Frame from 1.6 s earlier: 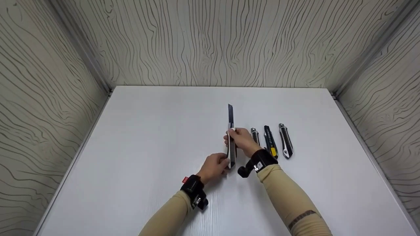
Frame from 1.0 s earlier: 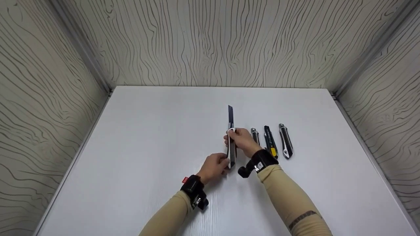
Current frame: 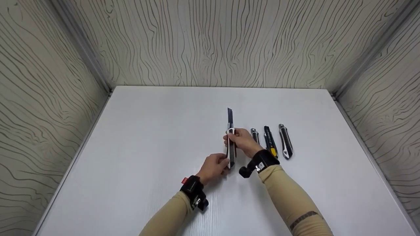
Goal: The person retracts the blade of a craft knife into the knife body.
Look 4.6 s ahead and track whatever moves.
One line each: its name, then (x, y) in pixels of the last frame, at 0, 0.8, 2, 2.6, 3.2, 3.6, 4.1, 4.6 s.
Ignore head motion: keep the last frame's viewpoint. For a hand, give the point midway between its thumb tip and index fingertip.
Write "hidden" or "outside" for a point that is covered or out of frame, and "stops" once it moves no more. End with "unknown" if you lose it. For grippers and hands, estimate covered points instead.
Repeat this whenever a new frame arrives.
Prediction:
silver and black craft knife: (232, 144) (230, 141) (230, 141) (230, 141) (230, 140) (229, 138) stops

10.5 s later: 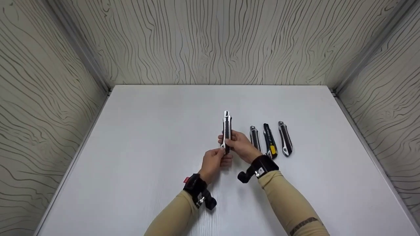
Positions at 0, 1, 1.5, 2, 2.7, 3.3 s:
silver and black craft knife: (227, 132) (230, 136) (238, 139) (239, 143) stops
left hand: (232, 156) (236, 161) (244, 163) (237, 164) (231, 161) (229, 161)
right hand: (229, 142) (233, 146) (241, 150) (243, 152) stops

